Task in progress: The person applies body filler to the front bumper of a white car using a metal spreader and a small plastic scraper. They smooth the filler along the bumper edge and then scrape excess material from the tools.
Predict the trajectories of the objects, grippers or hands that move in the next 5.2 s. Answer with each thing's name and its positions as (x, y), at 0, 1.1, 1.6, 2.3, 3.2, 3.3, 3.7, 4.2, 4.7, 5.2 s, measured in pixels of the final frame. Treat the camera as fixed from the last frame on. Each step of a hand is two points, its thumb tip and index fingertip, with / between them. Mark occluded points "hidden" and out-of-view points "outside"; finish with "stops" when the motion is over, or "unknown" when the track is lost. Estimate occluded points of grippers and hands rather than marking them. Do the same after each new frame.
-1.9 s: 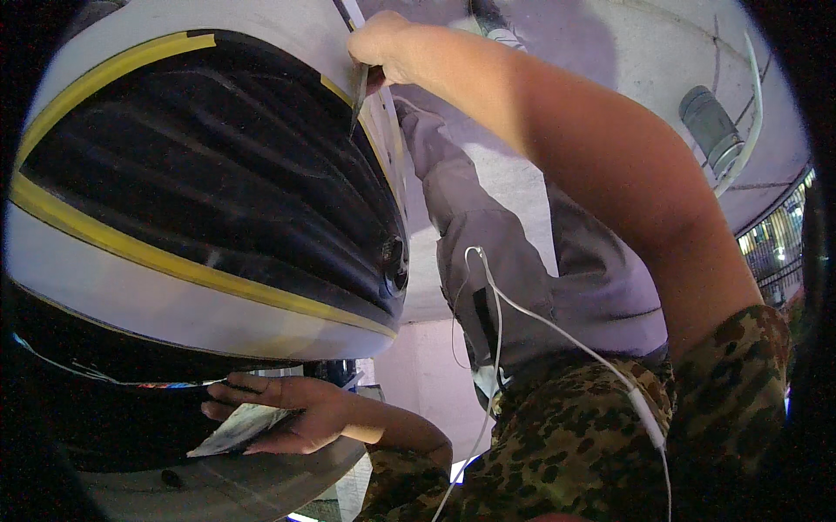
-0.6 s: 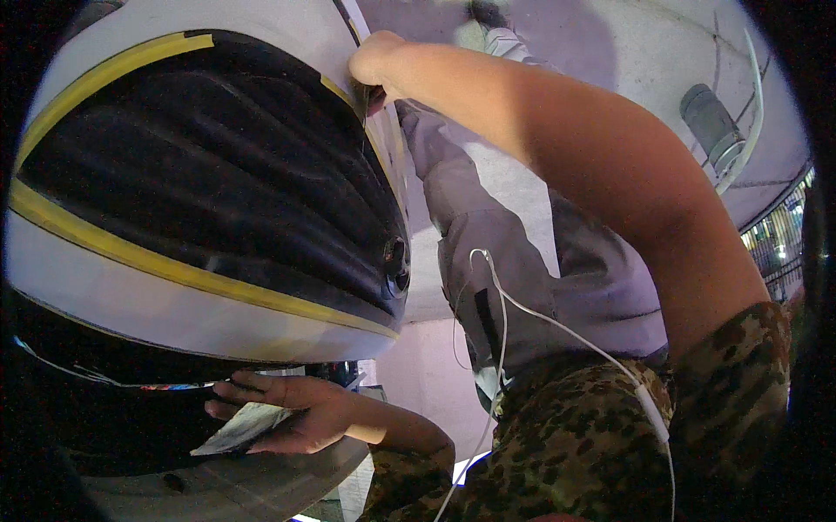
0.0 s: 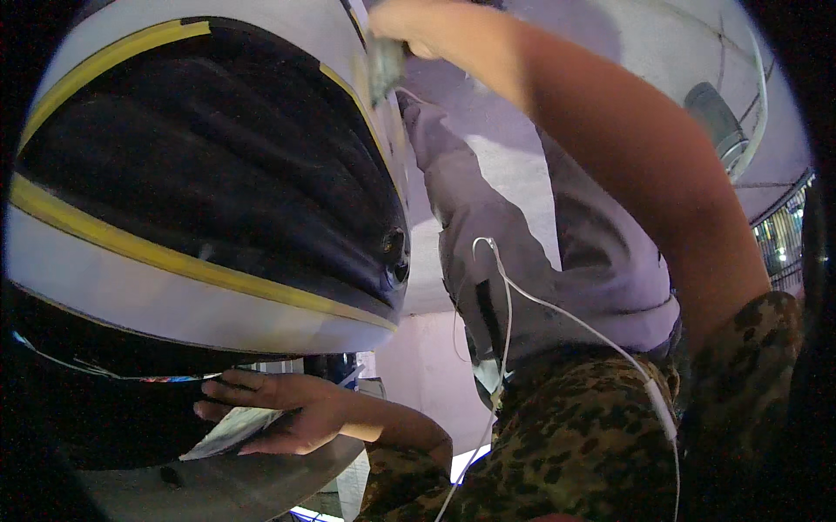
filler-smeared metal spreader: (384, 68) (361, 83) (403, 103) (385, 107) (405, 123) (403, 122) (390, 106) (418, 134) (412, 138) (402, 128)
dark rectangular scraper blade: (234, 431) (238, 425) (250, 437) (271, 426) (291, 432) (286, 431) (300, 428) (314, 439) (331, 434) (334, 433)
left hand: (246, 436)/(201, 414) (245, 447)/(208, 413) (252, 422)/(216, 437) (283, 452)/(235, 419) (300, 444)/(253, 432) (295, 447)/(260, 427) (313, 431)/(272, 427) (325, 445)/(282, 427) (343, 421)/(295, 425) (342, 449)/(300, 431)
right hand: (363, 31)/(368, 30) (350, 41)/(350, 44) (388, 65)/(385, 63) (364, 68)/(362, 71) (391, 92)/(389, 92) (393, 88)/(389, 88) (387, 69)/(387, 65) (408, 100)/(405, 96) (404, 111)/(400, 109) (394, 95)/(393, 91)

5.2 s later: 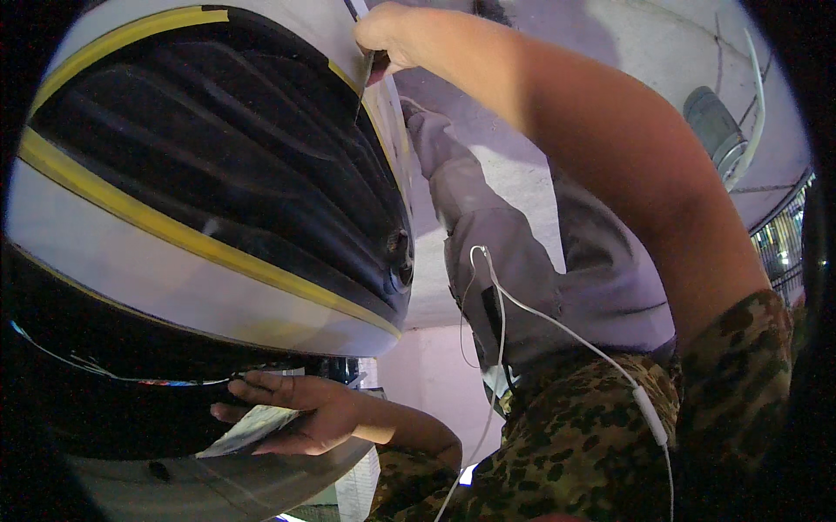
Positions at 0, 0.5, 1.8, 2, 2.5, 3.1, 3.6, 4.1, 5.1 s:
filler-smeared metal spreader: (366, 81) (419, 52) (545, 141) (492, 168) (439, 176) (425, 183) (413, 113) (480, 295) (292, 305)
dark rectangular scraper blade: (251, 429) (277, 444) (395, 244) (379, 354) (409, 362) (430, 351) (429, 355) (450, 349) (353, 324)
left hand: (255, 451)/(211, 419) (281, 462)/(228, 439) (384, 294)/(364, 248) (367, 376)/(355, 348) (393, 385)/(378, 355) (416, 378)/(399, 348) (419, 376)/(401, 349) (443, 365)/(439, 355) (357, 332)/(345, 320)
right hand: (354, 44)/(356, 45) (401, 16)/(398, 13) (551, 132)/(545, 117) (485, 149)/(486, 148) (432, 154)/(429, 157) (417, 159)/(418, 159) (398, 87)/(394, 83) (494, 299)/(472, 272) (230, 330)/(225, 288)

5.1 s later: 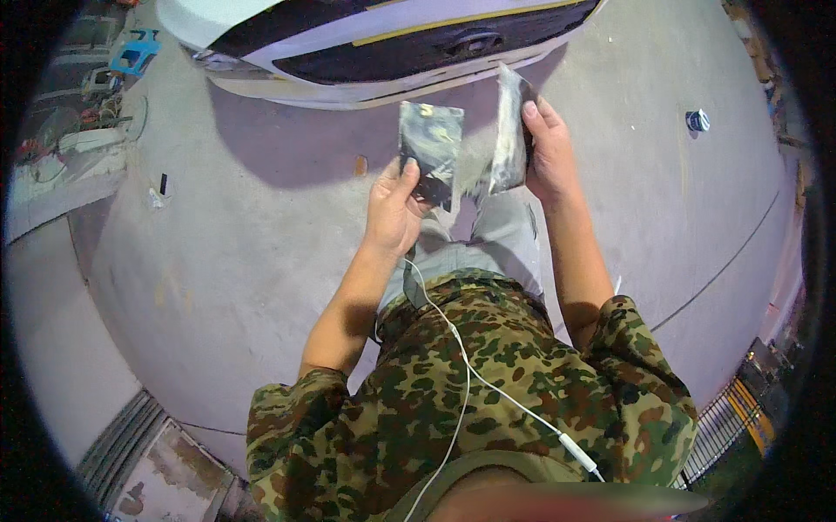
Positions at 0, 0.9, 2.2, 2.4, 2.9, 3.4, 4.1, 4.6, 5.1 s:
filler-smeared metal spreader: (513, 129) (633, 125) (553, 92) (541, 124) (509, 149) (554, 187) (544, 208) (556, 222) (569, 218)
dark rectangular scraper blade: (430, 153) (592, 50) (523, 65) (529, 71) (568, 107) (540, 163) (551, 151) (550, 169) (550, 168)
left hand: (412, 156)/(426, 146) (586, 52)/(586, 52) (523, 75)/(526, 78) (528, 82)/(530, 85) (557, 112)/(552, 111) (533, 160)/(534, 163) (539, 163)/(541, 166) (525, 198)/(542, 187) (540, 204)/(561, 183)
right hand: (526, 101)/(508, 92) (646, 124)/(637, 121) (553, 107)/(554, 85) (537, 135)/(538, 116) (511, 155)/(514, 150) (570, 191)/(560, 179) (553, 218)/(555, 214) (564, 224)/(569, 225) (578, 221)/(584, 221)

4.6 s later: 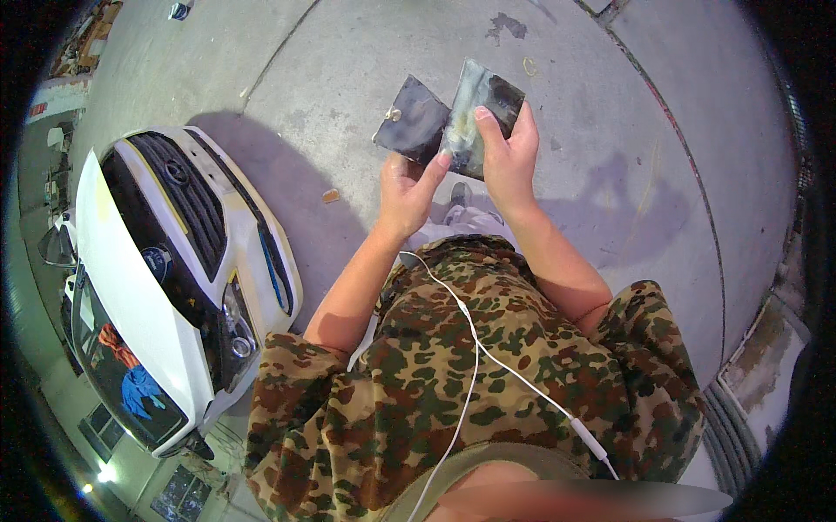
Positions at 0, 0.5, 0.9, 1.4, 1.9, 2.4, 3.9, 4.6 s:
filler-smeared metal spreader: (481, 119) (462, 116) (472, 106) (450, 125) (444, 156) (526, 149) (518, 169) (558, 180)
dark rectangular scraper blade: (413, 121) (397, 138) (398, 129) (383, 145) (408, 174) (403, 180) (485, 194) (500, 202)
left hand: (445, 157)/(438, 130) (440, 156)/(421, 119) (459, 157)/(444, 120) (461, 171)/(450, 148) (471, 199)/(462, 177) (415, 195)/(430, 178) (488, 199)/(498, 197) (493, 205)/(502, 200)
right hand: (483, 110)/(488, 99) (465, 106)/(469, 93) (480, 98)/(484, 80) (451, 124)/(453, 99) (446, 161)/(447, 135) (534, 147)/(525, 131) (531, 163)/(518, 162) (567, 150)/(548, 158)

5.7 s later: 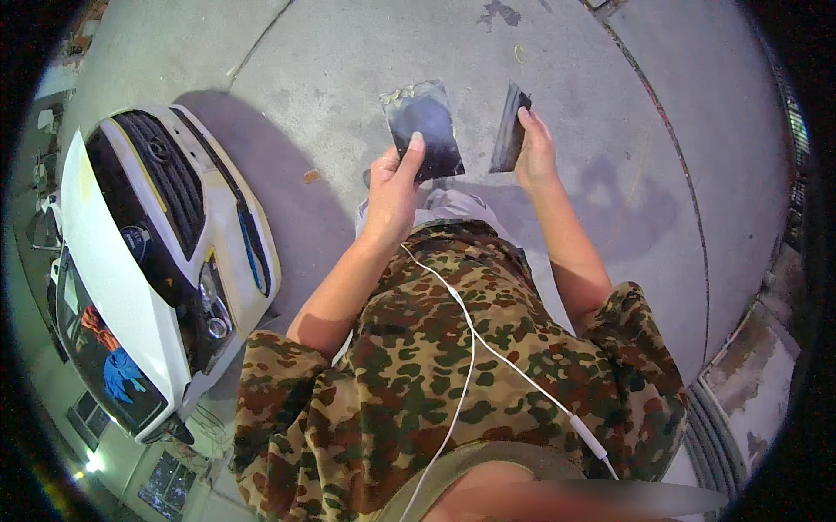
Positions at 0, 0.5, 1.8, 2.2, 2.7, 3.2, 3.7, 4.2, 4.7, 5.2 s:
filler-smeared metal spreader: (511, 128) (457, 162) (412, 93) (382, 114) (386, 118) (392, 210) (439, 187) (391, 181) (382, 168) (339, 196)
dark rectangular scraper blade: (422, 132) (384, 115) (368, 131) (369, 152) (335, 201) (318, 235) (333, 224) (355, 238) (327, 253) (337, 241)
left hand: (415, 135)/(434, 140) (396, 133)/(399, 124) (418, 149)/(405, 126) (416, 158)/(403, 141) (334, 198)/(343, 190) (323, 234)/(333, 227) (345, 228)/(344, 224) (348, 242)/(357, 231) (326, 255)/(322, 228) (367, 239)/(344, 220)
right hand: (522, 109)/(508, 107) (453, 154)/(460, 149) (403, 93)/(404, 72) (378, 122)/(379, 101) (391, 109)/(383, 107) (399, 207)/(385, 203) (422, 183)/(416, 175) (375, 182)/(377, 179) (374, 152)/(371, 153) (325, 183)/(319, 172)

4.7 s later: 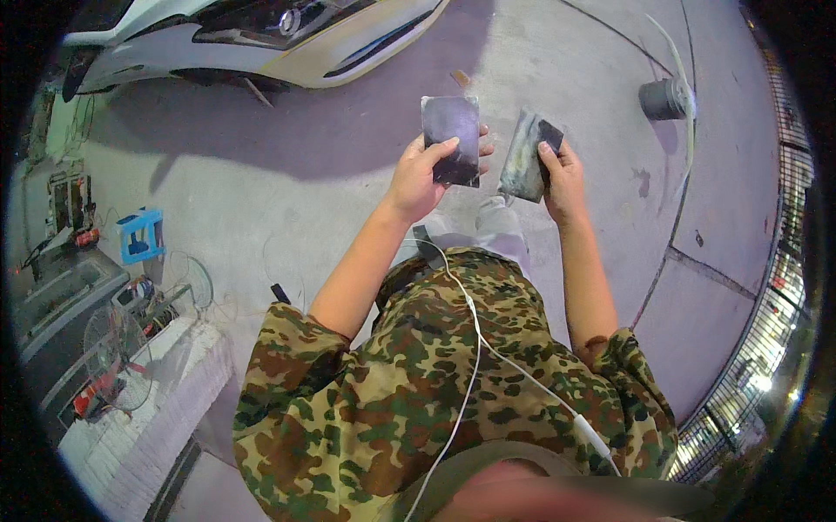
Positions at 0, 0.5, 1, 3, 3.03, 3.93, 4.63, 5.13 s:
filler-smeared metal spreader: (529, 155) (533, 136) (514, 141) (505, 143) (494, 157) (512, 155) (496, 171) (485, 189)
dark rectangular scraper blade: (451, 140) (479, 147) (465, 146) (467, 160) (462, 160) (464, 152) (461, 134) (464, 133)
left hand: (456, 140)/(472, 124) (504, 178)/(499, 146) (504, 194)/(501, 158) (417, 116)/(495, 138) (416, 116)/(495, 137) (420, 110)/(488, 127) (420, 101)/(491, 114) (408, 102)/(487, 114)
right hand: (545, 145)/(536, 140) (548, 122)/(545, 110) (528, 127)/(526, 115) (495, 152)/(502, 134) (491, 156)/(498, 136) (497, 162)/(502, 137) (487, 171)/(492, 147) (489, 178)/(493, 152)

